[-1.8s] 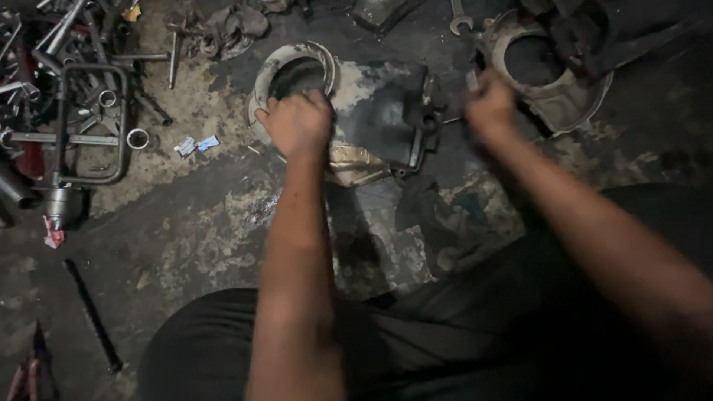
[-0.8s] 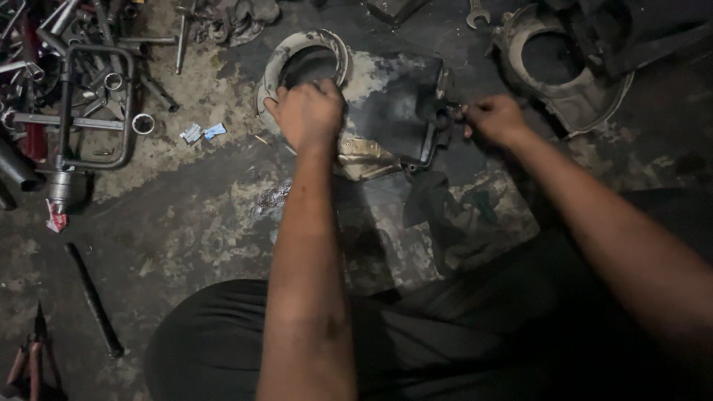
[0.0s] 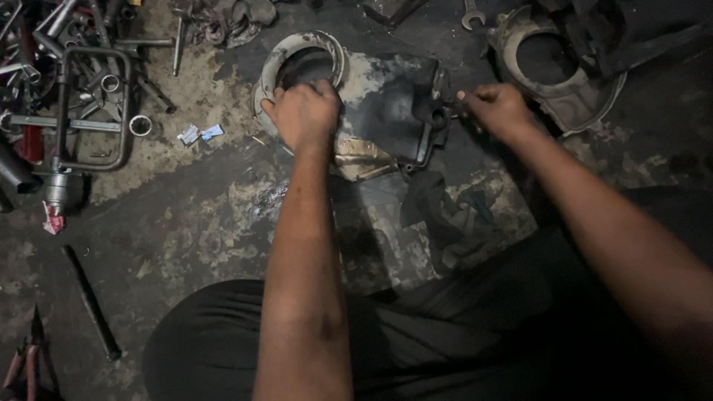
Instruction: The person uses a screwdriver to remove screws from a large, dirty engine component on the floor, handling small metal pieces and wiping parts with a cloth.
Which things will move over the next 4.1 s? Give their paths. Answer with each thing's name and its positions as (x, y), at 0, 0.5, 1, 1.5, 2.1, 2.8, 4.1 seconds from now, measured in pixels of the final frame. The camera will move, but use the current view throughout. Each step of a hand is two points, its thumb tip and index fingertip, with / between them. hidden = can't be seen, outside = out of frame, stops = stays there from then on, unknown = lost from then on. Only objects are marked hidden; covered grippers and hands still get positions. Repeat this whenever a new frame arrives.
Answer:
large dirty engine cover: (354, 105) (355, 107) (355, 106) (353, 115) (358, 118) stops
thin metal pin: (453, 105) (482, 94) (458, 103) (498, 92) (452, 107) stops
left hand: (319, 81)/(309, 102) (319, 82)/(308, 99) (315, 77)/(308, 99) (318, 84)/(311, 112) (320, 90)/(314, 117) stops
right hand: (462, 97)/(468, 112) (474, 101)/(486, 93) (467, 109)/(474, 110) (501, 90)/(502, 84) (461, 114)/(473, 110) (461, 114)/(467, 108) (471, 114)/(462, 103)

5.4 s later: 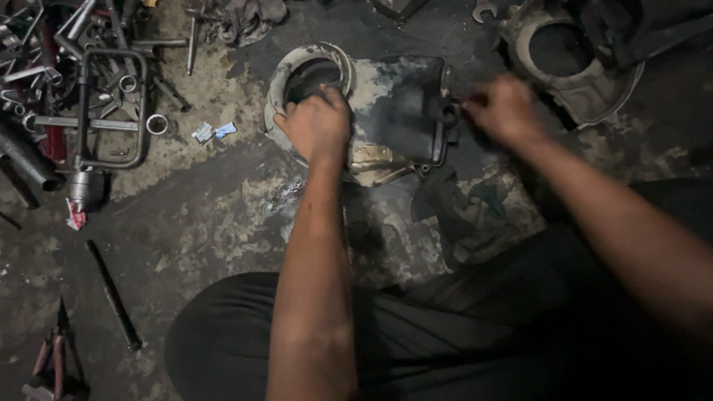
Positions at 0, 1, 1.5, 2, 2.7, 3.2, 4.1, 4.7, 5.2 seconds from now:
large dirty engine cover: (363, 113) (361, 111) (360, 110) (360, 111) (358, 111) (365, 111) (330, 73) (352, 103) (376, 139)
thin metal pin: (459, 101) (455, 105) (455, 102) (457, 103) (452, 110) (488, 106) (482, 50) (487, 54) (468, 36)
left hand: (326, 86)/(321, 111) (323, 85)/(319, 112) (324, 85)/(319, 110) (323, 86)/(318, 109) (323, 86)/(320, 113) (334, 77)/(324, 85) (281, 127)/(294, 121) (311, 149)/(318, 139) (401, 189)/(375, 152)
right hand: (471, 107)/(474, 95) (462, 112)/(460, 95) (469, 104)/(482, 95) (464, 110)/(466, 96) (463, 115)/(453, 109) (515, 116)/(516, 117) (497, 59)/(493, 48) (493, 56)/(477, 46) (485, 49)/(475, 51)

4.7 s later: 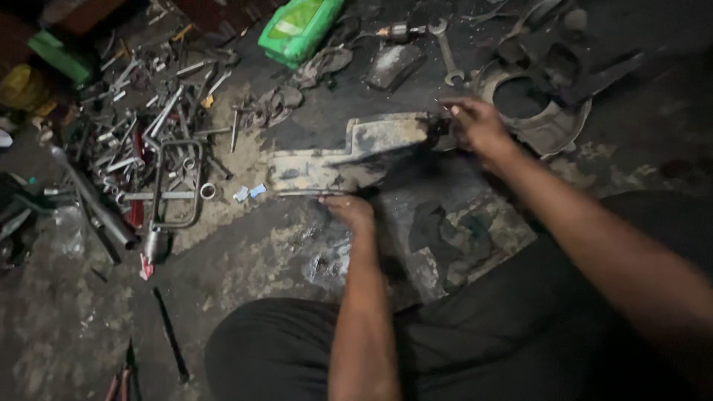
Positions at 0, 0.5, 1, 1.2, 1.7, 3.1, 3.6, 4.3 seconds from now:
large dirty engine cover: (354, 156) (358, 171) (353, 166) (346, 171) (348, 157) (370, 174) (371, 178) (350, 177)
thin metal pin: (448, 108) (436, 98) (451, 98) (459, 74) (437, 108) (446, 110) (443, 110) (441, 124)
left hand: (321, 194)/(328, 187) (379, 206)/(360, 182) (423, 139)/(404, 109) (424, 119)/(407, 94) (413, 124)/(377, 75) (413, 138)/(410, 98) (416, 143)/(409, 101) (402, 145)/(402, 122)
right hand: (452, 109)/(440, 104) (451, 106)/(444, 108) (461, 102)/(460, 80) (466, 86)/(461, 71) (448, 114)/(446, 104) (446, 113)/(443, 105) (447, 117)/(441, 108) (446, 130)/(444, 123)

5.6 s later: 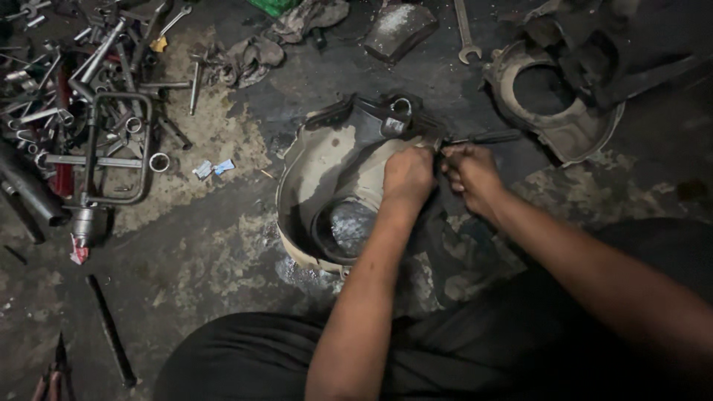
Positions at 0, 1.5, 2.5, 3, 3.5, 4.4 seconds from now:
large dirty engine cover: (356, 184) (316, 186) (340, 164) (346, 162) (346, 163) (353, 162)
thin metal pin: (441, 154) (477, 102) (438, 113) (431, 123) (428, 129) (424, 134)
left hand: (424, 164)/(426, 162) (383, 149)/(382, 151) (407, 124)/(389, 116) (401, 119)/(389, 113) (408, 125)/(399, 125) (395, 112)/(398, 116)
right hand: (448, 156)/(445, 152) (484, 110)/(484, 101) (445, 120)/(443, 112) (438, 126)/(437, 119) (437, 131)/(437, 126) (430, 139)/(430, 134)

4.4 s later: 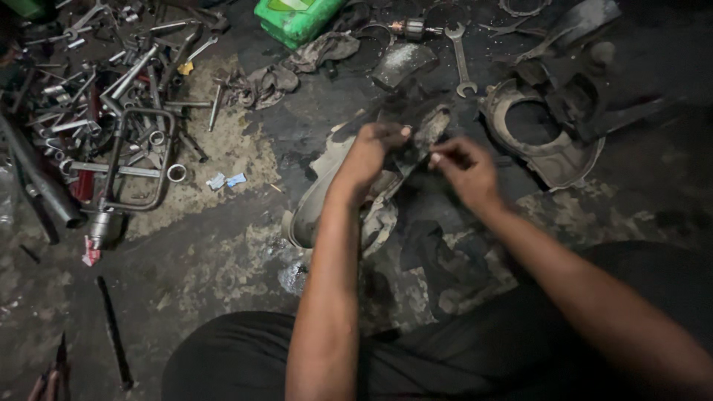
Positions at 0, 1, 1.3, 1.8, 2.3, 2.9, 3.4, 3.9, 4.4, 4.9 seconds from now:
thin metal pin: (431, 154) (449, 138) (449, 139) (445, 140) (447, 140) (448, 140) (456, 136) stops
right hand: (437, 158)/(437, 154) (453, 141)/(457, 142) (454, 143)/(454, 141) (452, 144)/(456, 144) (454, 145)/(457, 144) (455, 145)/(458, 144) (462, 139)/(465, 139) (463, 135)/(465, 137) (465, 138)/(467, 143) (469, 136)/(466, 140)

